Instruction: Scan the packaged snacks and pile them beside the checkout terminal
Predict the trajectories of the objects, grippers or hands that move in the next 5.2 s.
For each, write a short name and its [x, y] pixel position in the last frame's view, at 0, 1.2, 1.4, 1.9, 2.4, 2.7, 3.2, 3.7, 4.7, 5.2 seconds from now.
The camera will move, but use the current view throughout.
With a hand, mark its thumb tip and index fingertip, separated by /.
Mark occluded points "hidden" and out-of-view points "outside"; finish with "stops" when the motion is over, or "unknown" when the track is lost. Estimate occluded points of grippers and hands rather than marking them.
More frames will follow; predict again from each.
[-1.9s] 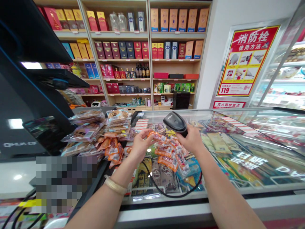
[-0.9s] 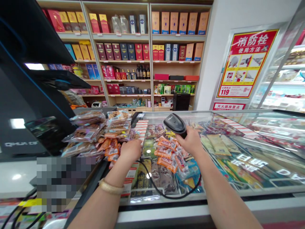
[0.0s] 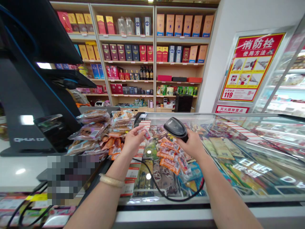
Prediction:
black barcode scanner: [176, 128] [169, 135] [175, 129] [177, 129] [176, 129] [176, 129] [176, 129] [169, 135] [178, 127] [176, 128]
small orange snack packet: [146, 134] [147, 133] [155, 138] [167, 145] [167, 147] [167, 147] [167, 147] hidden hidden hidden
small orange snack packet: hidden hidden hidden hidden hidden hidden hidden [140, 127] [159, 138] [167, 145]
left hand: [148, 131]/[145, 127] [145, 129]/[142, 124] [155, 136]/[153, 130] [169, 152]/[171, 145] [129, 133]/[129, 125] [122, 139]/[122, 133] [123, 134]/[124, 130] [141, 126]/[135, 125] [159, 137]/[152, 134] [160, 142]/[160, 137]
right hand: [178, 138]/[177, 136] [172, 145]/[170, 141] [177, 139]/[176, 135] [179, 137]/[178, 135] [177, 138]/[177, 136] [177, 138]/[177, 136] [177, 138]/[177, 136] [173, 145]/[170, 140] [179, 136]/[179, 134] [177, 137]/[178, 135]

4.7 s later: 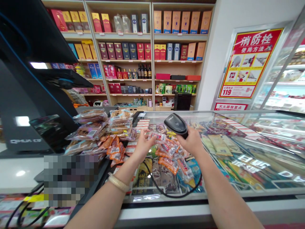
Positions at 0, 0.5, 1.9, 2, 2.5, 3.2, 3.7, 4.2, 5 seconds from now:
black barcode scanner: [176, 125] [174, 126] [171, 130] [170, 130] [166, 136] [163, 140] [171, 129] [171, 130] [169, 132]
small orange snack packet: [158, 136] [166, 144] hidden hidden hidden hidden hidden hidden hidden
small orange snack packet: hidden hidden [120, 136] [125, 137] [132, 131] [135, 136] [148, 146] [156, 155] [156, 155]
left hand: [157, 136]/[150, 133] [159, 141]/[159, 135] [119, 139]/[121, 135] [127, 136]/[128, 132] [134, 129]/[134, 127] [135, 130]/[136, 128] [153, 146]/[153, 146] [149, 147]/[153, 144] [119, 143]/[118, 142]
right hand: [177, 134]/[177, 132] [176, 135]/[176, 133] [173, 139]/[172, 136] [172, 140]/[171, 137] [170, 146]/[168, 142] [169, 148]/[165, 144] [174, 139]/[171, 135] stops

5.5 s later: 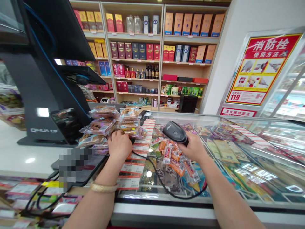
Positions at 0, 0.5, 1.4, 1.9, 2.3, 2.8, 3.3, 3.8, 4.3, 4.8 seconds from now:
black barcode scanner: [175, 133] [175, 134] [167, 142] [181, 128] [180, 128] [178, 130] [177, 131] stops
small orange snack packet: hidden [127, 131] [142, 134] [163, 142] [169, 145] stops
left hand: [127, 139]/[128, 138] [129, 131]/[130, 124] [141, 131]/[139, 124] [159, 146]/[161, 140] [161, 148]/[165, 145] [128, 139]/[126, 136] [138, 144]/[140, 139] [142, 148]/[143, 149] [136, 138]/[138, 143] [133, 131]/[134, 127]
right hand: [179, 143]/[177, 139] [178, 143]/[175, 138] [172, 151]/[168, 144] [182, 137]/[183, 137] [182, 138]/[182, 138] [181, 140]/[180, 138] [180, 140]/[179, 137] [179, 140]/[179, 138] stops

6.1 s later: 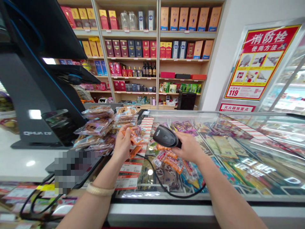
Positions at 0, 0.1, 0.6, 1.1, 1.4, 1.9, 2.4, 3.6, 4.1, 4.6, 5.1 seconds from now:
black barcode scanner: [167, 137] [167, 138] [166, 139] [174, 128] [177, 127] [175, 127] [175, 128] [169, 133] [174, 129] stops
small orange snack packet: [133, 134] [136, 134] [142, 131] [157, 140] [166, 146] [174, 154] [174, 154] [174, 154] hidden hidden hidden
small orange snack packet: [135, 151] [135, 151] [135, 151] [135, 151] [135, 151] [135, 143] [135, 136] [147, 133] [160, 145] [154, 150] [154, 150]
small orange snack packet: hidden hidden hidden [123, 153] [123, 153] [123, 153] [123, 153] [123, 153] [123, 153] [127, 147] [130, 142]
left hand: [132, 127]/[131, 125] [137, 128]/[133, 124] [142, 134]/[138, 124] unknown
right hand: [173, 147]/[170, 143] [172, 148]/[170, 144] [170, 148]/[167, 142] [177, 139]/[175, 135] [179, 136]/[178, 133] [178, 137]/[177, 134] [178, 138]/[177, 136] [175, 144]/[171, 139] [177, 139]/[176, 136] stops

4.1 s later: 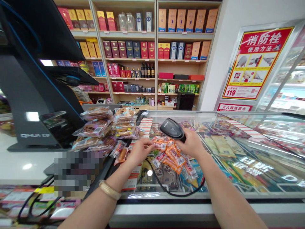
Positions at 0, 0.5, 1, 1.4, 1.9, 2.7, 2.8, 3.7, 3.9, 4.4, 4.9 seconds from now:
black barcode scanner: [173, 130] [173, 129] [172, 130] [171, 130] [167, 135] [164, 137] [163, 137] [172, 129] stops
small orange snack packet: [159, 145] [153, 150] [153, 150] [153, 150] [153, 150] hidden hidden hidden hidden hidden hidden
small orange snack packet: [122, 155] [126, 148] [129, 143] [132, 139] [138, 135] [143, 136] [143, 133] [159, 139] [164, 143] [160, 146] [160, 146]
small orange snack packet: [118, 149] [118, 149] [118, 149] [118, 149] [118, 149] [118, 149] [118, 149] [118, 149] [118, 149] [125, 150] [132, 150]
left hand: [155, 146]/[154, 149] [138, 142]/[139, 141] [129, 149]/[125, 145] [133, 141]/[132, 145] [137, 130]/[132, 134] [144, 133]/[138, 137] [145, 132]/[138, 136] [158, 143]/[157, 144] [162, 152]/[165, 154] [134, 146]/[131, 140] [131, 151]/[132, 141]
right hand: [176, 139]/[175, 137] [176, 140]/[175, 137] [175, 140]/[173, 135] [175, 141]/[172, 136] [172, 145]/[169, 140] [168, 148]/[168, 145] [168, 148]/[167, 145] [174, 139]/[172, 136] stops

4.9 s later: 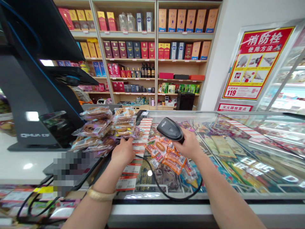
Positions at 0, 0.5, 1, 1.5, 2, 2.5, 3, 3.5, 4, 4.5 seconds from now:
black barcode scanner: [170, 129] [170, 130] [164, 140] [161, 143] [171, 130] [173, 128] stops
small orange snack packet: [160, 146] [160, 146] [160, 146] [160, 146] [160, 146] [162, 147] [164, 142] stops
small orange snack packet: [135, 150] [139, 150] [138, 139] [138, 138] [152, 140] hidden hidden hidden hidden hidden
left hand: [131, 151]/[132, 142] [141, 140]/[139, 143] [130, 130]/[133, 133] [128, 129]/[132, 132] [152, 143]/[150, 135] [167, 164]/[161, 138] [163, 146]/[161, 132] [110, 120]/[111, 124] [117, 118]/[119, 122] [119, 118]/[120, 122]
right hand: [173, 140]/[173, 137] [172, 140]/[172, 137] [170, 149]/[166, 145] [168, 153]/[165, 150] [174, 140]/[172, 136] [176, 137]/[176, 135] [177, 136]/[177, 132] [177, 137]/[177, 135] stops

